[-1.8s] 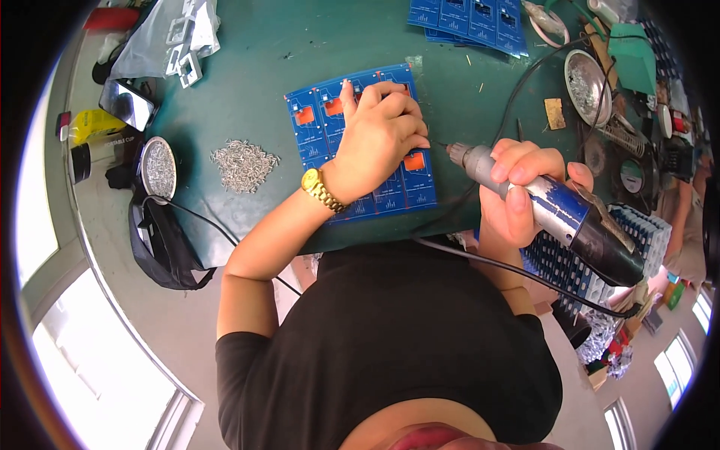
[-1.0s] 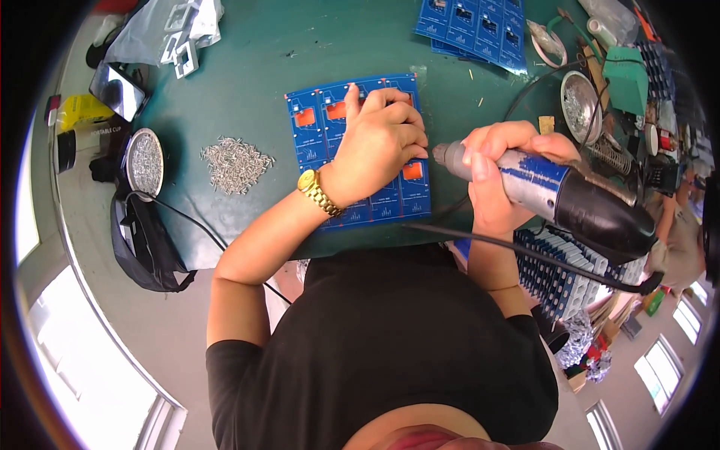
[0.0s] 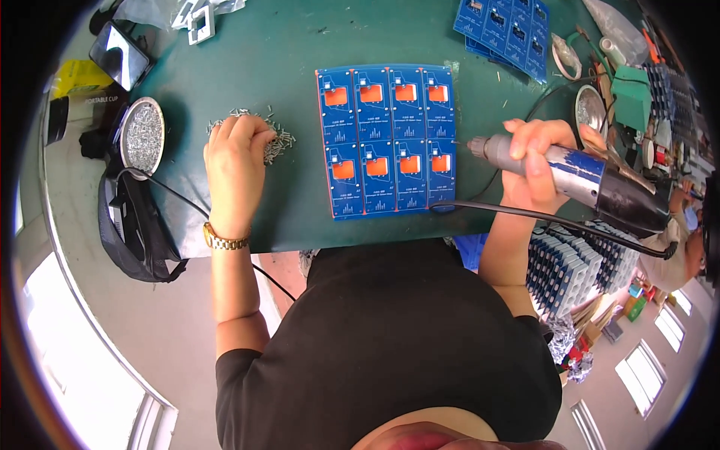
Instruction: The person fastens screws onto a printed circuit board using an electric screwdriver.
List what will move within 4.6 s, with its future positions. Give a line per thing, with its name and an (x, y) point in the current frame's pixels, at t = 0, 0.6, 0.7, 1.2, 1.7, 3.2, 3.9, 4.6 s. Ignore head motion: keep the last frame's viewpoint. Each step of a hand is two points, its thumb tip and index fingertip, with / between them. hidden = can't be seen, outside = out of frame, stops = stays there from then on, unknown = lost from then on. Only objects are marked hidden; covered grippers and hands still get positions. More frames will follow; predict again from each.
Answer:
blue and black electric screwdriver: (576, 175) (483, 264) (480, 269) (496, 266) (487, 265) (484, 210) (521, 281) (511, 268)
left hand: (269, 134)/(264, 131) (346, 182)/(338, 174) (360, 187)/(357, 178) (370, 184)/(372, 173) (365, 190)/(366, 180) (300, 133)/(292, 128) (370, 163)/(374, 158) (388, 180)/(386, 173)
right hand: (532, 159)/(595, 129) (442, 264)/(520, 230) (441, 264)/(527, 235) (450, 258)/(539, 231) (439, 262)/(519, 233) (440, 220)/(505, 156) (465, 267)/(540, 251) (453, 260)/(520, 238)

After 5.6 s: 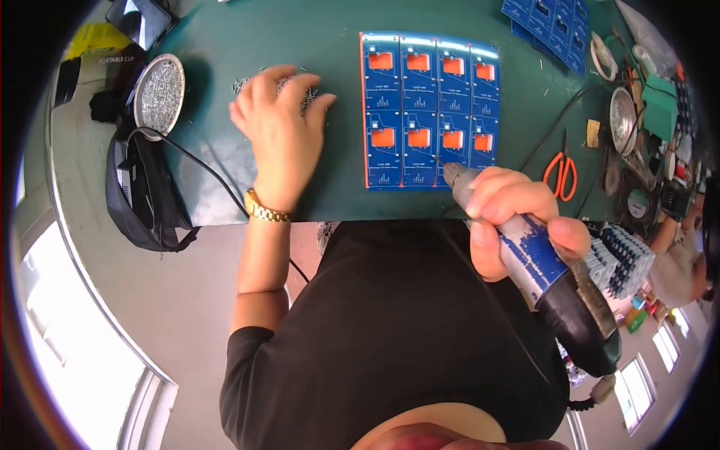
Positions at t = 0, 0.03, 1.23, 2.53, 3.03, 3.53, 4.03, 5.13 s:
blue and black electric screwdriver: (533, 258) (533, 255) (561, 275) (562, 258) (560, 249) (536, 254) (529, 240) (575, 267)
left hand: (334, 103)/(327, 90) (324, 100)/(316, 89) (435, 157)/(435, 152) (428, 159)/(429, 153) (425, 160)/(430, 153) (393, 124)/(388, 115) (322, 89)/(315, 87) (314, 71)/(302, 68)
right hand: (463, 226)/(568, 226) (463, 226)/(568, 224) (508, 269)/(590, 266) (512, 251)/(590, 235) (508, 244)/(596, 225) (469, 218)/(553, 220) (462, 213)/(549, 198) (525, 257)/(598, 249)

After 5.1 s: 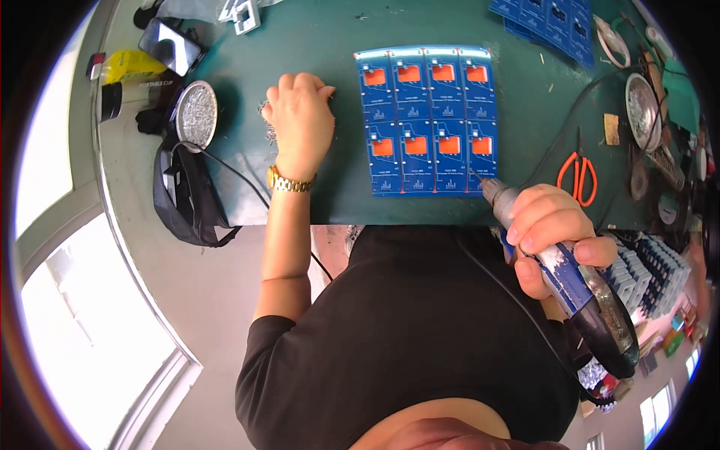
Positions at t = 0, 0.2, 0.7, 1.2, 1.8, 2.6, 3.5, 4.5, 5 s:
blue and black electric screwdriver: (564, 272) (564, 268) (577, 269) (580, 264) (580, 267) (578, 255) (553, 262) (520, 247) (578, 283)
left hand: (326, 90)/(316, 88) (344, 98)/(339, 94) (328, 97)/(319, 88) (376, 113)/(371, 108) (458, 161)/(462, 154) (451, 165)/(457, 155) (454, 167)/(459, 161) (299, 111)/(299, 111) (453, 157)/(452, 152)
right hand: (512, 261)/(585, 251) (509, 254)/(585, 248) (529, 265)/(602, 246) (532, 258)/(606, 234) (528, 255)/(606, 238) (529, 239)/(603, 222) (497, 241)/(586, 238) (468, 223)/(550, 209) (525, 275)/(605, 269)

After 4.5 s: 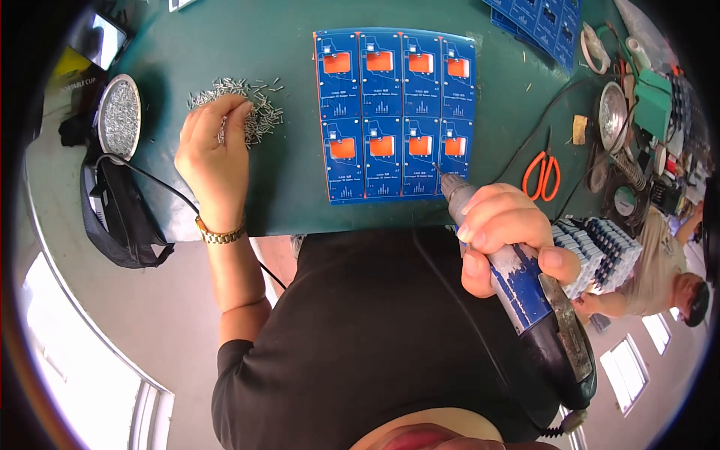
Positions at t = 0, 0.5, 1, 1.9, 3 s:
blue and black electric screwdriver: (521, 283) (560, 300) (560, 298) (556, 276) (521, 259)
left hand: (241, 105)/(241, 104) (424, 159)/(427, 157) (429, 159)/(431, 150) (425, 167)/(430, 162) (425, 194)/(444, 161)
right hand: (457, 247)/(560, 256) (508, 290)/(589, 292) (507, 281)/(588, 287) (498, 265)/(585, 262) (449, 248)/(549, 243)

